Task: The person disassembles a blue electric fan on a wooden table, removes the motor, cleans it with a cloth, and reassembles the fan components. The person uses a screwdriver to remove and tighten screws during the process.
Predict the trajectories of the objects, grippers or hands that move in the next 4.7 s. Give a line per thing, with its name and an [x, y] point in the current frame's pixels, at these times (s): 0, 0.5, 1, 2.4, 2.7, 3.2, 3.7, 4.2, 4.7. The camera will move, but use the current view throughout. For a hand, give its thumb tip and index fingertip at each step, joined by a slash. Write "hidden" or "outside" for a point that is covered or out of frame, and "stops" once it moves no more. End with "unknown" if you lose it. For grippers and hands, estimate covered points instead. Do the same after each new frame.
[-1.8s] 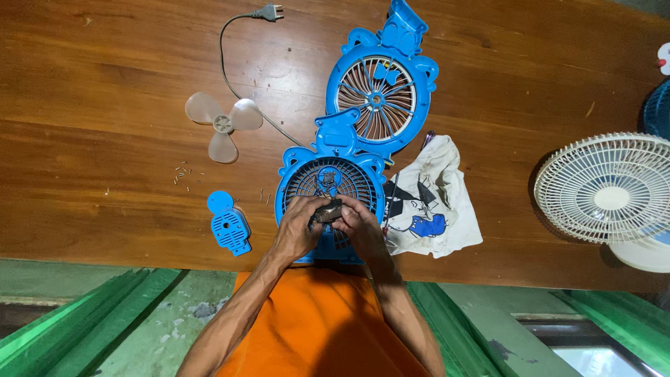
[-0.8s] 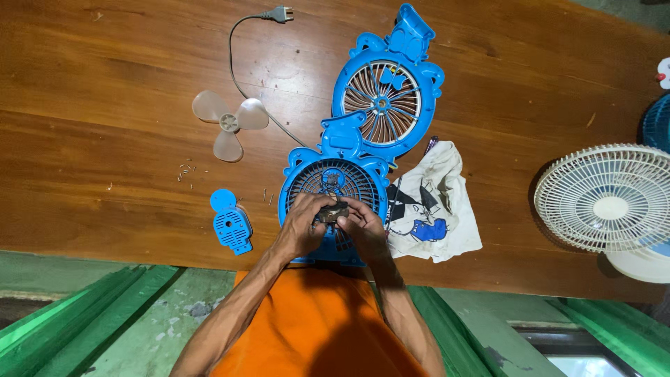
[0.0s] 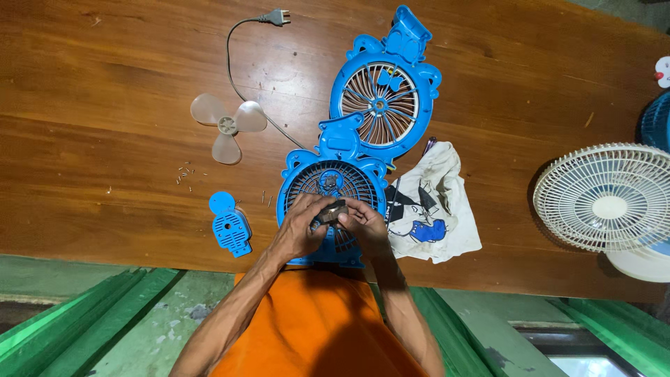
left hand: [324, 225]/[332, 198] [324, 216]/[328, 194] [325, 206]/[332, 202] [327, 202]/[332, 197] [331, 213]/[335, 198] [336, 220]/[333, 200] [340, 216]/[330, 198] [336, 215]/[332, 209] [342, 214]/[337, 203]
right hand: [345, 217]/[341, 202] [352, 202]/[342, 190] [352, 193]/[334, 196] [350, 194]/[335, 196] [348, 197]/[336, 198] [345, 203]/[335, 198] [335, 195]/[337, 185] [267, 188]/[267, 187] [264, 189]/[267, 190]

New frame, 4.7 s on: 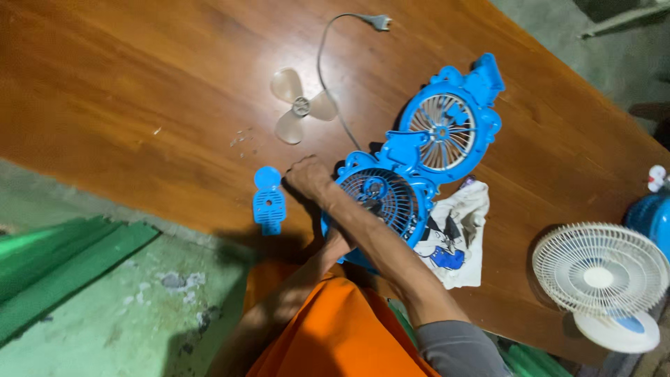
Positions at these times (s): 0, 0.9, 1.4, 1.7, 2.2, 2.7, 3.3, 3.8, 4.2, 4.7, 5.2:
small metal fan motor: [357, 214] [374, 207] [374, 209] [374, 209] [370, 204] [372, 202] stops
screwdriver with purple and red handle: [429, 222] [429, 222] [429, 222] [429, 222] [422, 225] [424, 236] [453, 268] [447, 265] [448, 264] [450, 257] [437, 251]
left hand: [368, 223]/[365, 211] [378, 218]/[375, 192] [378, 221]/[374, 194] [377, 220]/[372, 194] [375, 216]/[371, 193] [378, 217]/[373, 194] [379, 212]/[376, 188] stops
right hand: [298, 179]/[300, 181] [399, 219]/[393, 218] [394, 214]/[388, 213] [393, 211]/[391, 207] [422, 228]/[416, 227] [420, 244]/[420, 241] [449, 272]/[452, 268] [445, 269]/[447, 264] [448, 269]/[448, 263] [457, 268]/[457, 259] [446, 263]/[445, 263]

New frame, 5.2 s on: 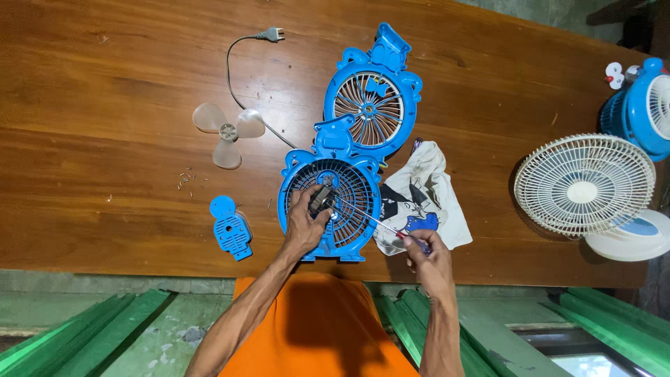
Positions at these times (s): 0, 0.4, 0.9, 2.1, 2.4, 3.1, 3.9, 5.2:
right hand: [406, 237]/[408, 238] [412, 231]/[401, 243] [403, 238]/[404, 236] [397, 240]/[396, 239] [396, 236]/[396, 237] [394, 239]/[393, 235] [397, 229]/[389, 242] [390, 221]/[389, 223]

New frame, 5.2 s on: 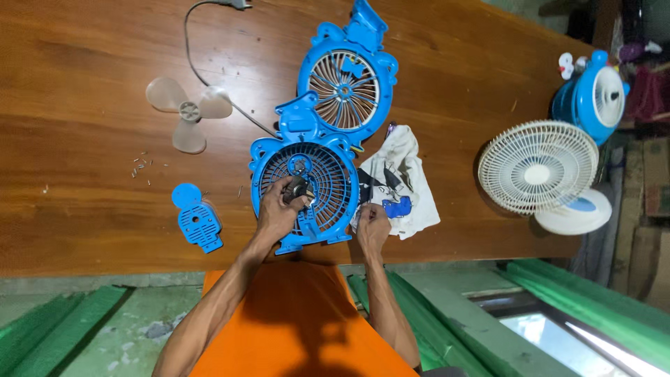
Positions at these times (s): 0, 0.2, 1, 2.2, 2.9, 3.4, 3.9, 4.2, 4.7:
long thin metal screw: [240, 192] [240, 192] hidden hidden [318, 190] [310, 197] [307, 197] stops
left hand: [306, 199]/[294, 179] [310, 198]/[299, 178] [314, 199]/[305, 183] [303, 193]/[300, 181] [292, 191]/[294, 183] [299, 191]/[297, 183] [299, 191]/[297, 185] [299, 189]/[301, 185] [295, 187]/[295, 188]
right hand: [367, 205]/[366, 206] [365, 203]/[366, 205] [318, 192]/[320, 186] [232, 194]/[236, 193] [319, 195]/[317, 190] [311, 201]/[312, 193] [308, 199]/[309, 190] [304, 195]/[307, 191] [302, 195]/[303, 192]

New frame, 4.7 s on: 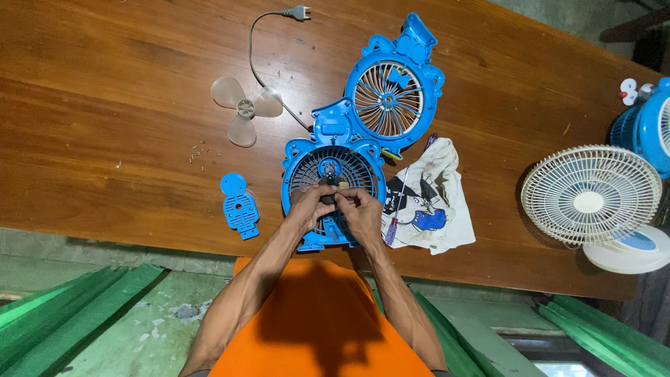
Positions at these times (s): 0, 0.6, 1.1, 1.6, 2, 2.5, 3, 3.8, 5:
screwdriver with purple and red handle: [398, 209] [398, 209] [398, 212] [413, 214] [416, 213] [397, 204] [398, 205] [398, 205] [404, 208]
right hand: [338, 196]/[339, 193] [337, 205]/[336, 196] [403, 220]/[403, 214] [416, 229]/[416, 224] [432, 221]/[432, 213] [414, 208]/[412, 201] [412, 210]/[411, 201] [412, 198]/[415, 210] [407, 195]/[418, 205]

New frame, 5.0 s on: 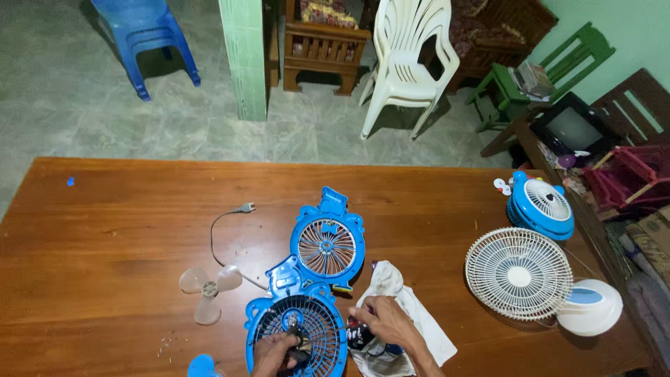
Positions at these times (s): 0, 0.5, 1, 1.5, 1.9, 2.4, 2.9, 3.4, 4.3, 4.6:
screwdriver with purple and red handle: [351, 326] [353, 316] [351, 314] [339, 316] [341, 313] [342, 316] [344, 317] [347, 319] stops
right hand: [353, 314]/[369, 322] [352, 321]/[360, 316] [346, 317]/[351, 314] [353, 315]/[354, 304] [350, 306]/[359, 305] [348, 309]/[360, 308] [352, 309]/[361, 312] [354, 309]/[367, 314] [357, 311]/[368, 317] [357, 319]/[362, 316]

